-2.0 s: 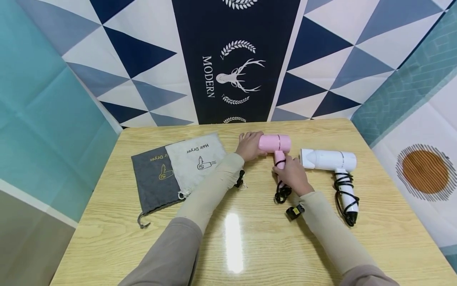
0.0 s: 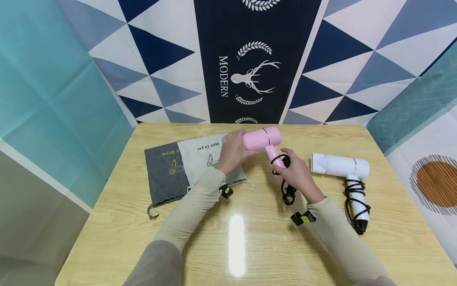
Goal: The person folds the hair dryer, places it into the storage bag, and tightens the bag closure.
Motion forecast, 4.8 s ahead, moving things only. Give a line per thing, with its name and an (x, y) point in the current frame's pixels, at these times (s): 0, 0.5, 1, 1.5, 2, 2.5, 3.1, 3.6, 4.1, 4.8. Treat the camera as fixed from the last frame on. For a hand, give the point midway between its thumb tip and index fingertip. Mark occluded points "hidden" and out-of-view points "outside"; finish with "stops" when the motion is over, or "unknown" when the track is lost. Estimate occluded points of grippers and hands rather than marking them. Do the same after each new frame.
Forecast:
pink hair dryer with black cord: (266, 142) (260, 144) (255, 144) (252, 147) (251, 147) (248, 149) (245, 153) (241, 155) stops
left hand: (259, 142) (254, 144) (247, 146) (244, 150) (244, 150) (245, 147) (246, 142) (249, 144) stops
right hand: (284, 156) (281, 159) (275, 170) (272, 172) (272, 172) (271, 174) (271, 178) (269, 181) (270, 181) (268, 177)

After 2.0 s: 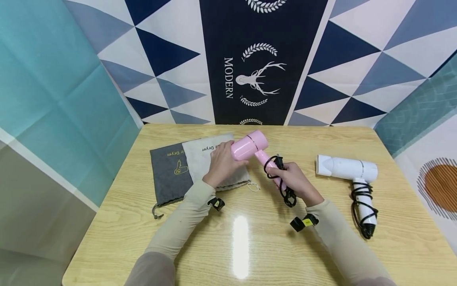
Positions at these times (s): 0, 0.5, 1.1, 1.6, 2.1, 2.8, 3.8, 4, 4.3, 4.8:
pink hair dryer with black cord: (255, 149) (253, 150) (249, 154) (246, 156) (245, 157) (245, 157) (244, 158) (244, 157) (247, 159) (250, 160)
right hand: (276, 173) (275, 175) (275, 180) (273, 183) (274, 182) (272, 179) (270, 178) (270, 178) (272, 176) (271, 169)

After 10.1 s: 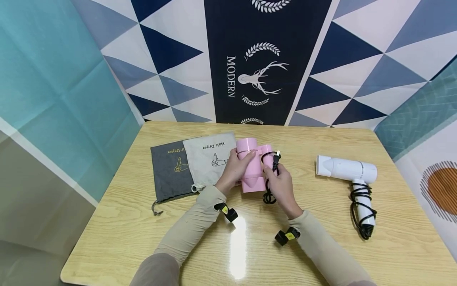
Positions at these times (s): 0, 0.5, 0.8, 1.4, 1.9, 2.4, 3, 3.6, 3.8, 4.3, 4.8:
pink hair dryer with black cord: (256, 162) (258, 163) (259, 163) (259, 164) (261, 165) (259, 167) (261, 167) (260, 169) (259, 169) (259, 172) (255, 177)
left hand: (255, 149) (252, 149) (250, 150) (245, 162) (240, 179) (236, 184) (236, 181) (239, 168) (241, 162) (241, 153) (242, 149)
right hand: (273, 168) (277, 167) (278, 168) (280, 168) (281, 168) (280, 170) (281, 171) (282, 171) (281, 170) (280, 173) (276, 178)

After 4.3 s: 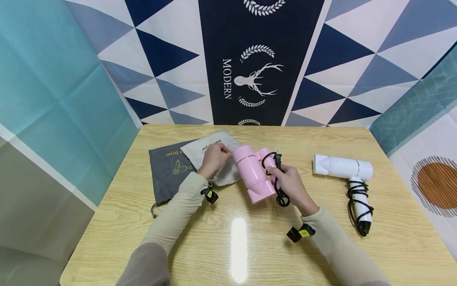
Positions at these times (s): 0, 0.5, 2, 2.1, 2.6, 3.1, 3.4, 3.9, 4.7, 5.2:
pink hair dryer with black cord: (256, 172) (253, 177) (249, 184) (249, 183) (249, 181) (248, 180) (249, 179) (251, 178) (249, 173) (248, 177)
light gray drawstring bag: (214, 156) (215, 155) (221, 156) (221, 155) (226, 155) (234, 152) (236, 153) stops
left hand: (238, 154) (239, 150) (255, 158) (257, 157) (263, 155) (260, 161) (254, 165) (252, 164) (255, 166) (259, 167)
right hand: (278, 172) (274, 177) (266, 183) (266, 181) (263, 179) (265, 176) (265, 176) (272, 180) (269, 175) (264, 173)

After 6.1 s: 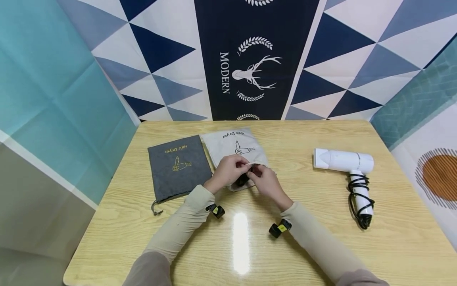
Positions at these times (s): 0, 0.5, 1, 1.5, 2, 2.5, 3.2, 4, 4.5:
left hand: (257, 166) (254, 168) (254, 168) (253, 168) (244, 170) (232, 171) (229, 175) (224, 183) (214, 184)
right hand: (256, 170) (266, 169) (264, 166) (266, 164) (274, 161) (279, 160) (274, 158) (274, 170) (279, 177)

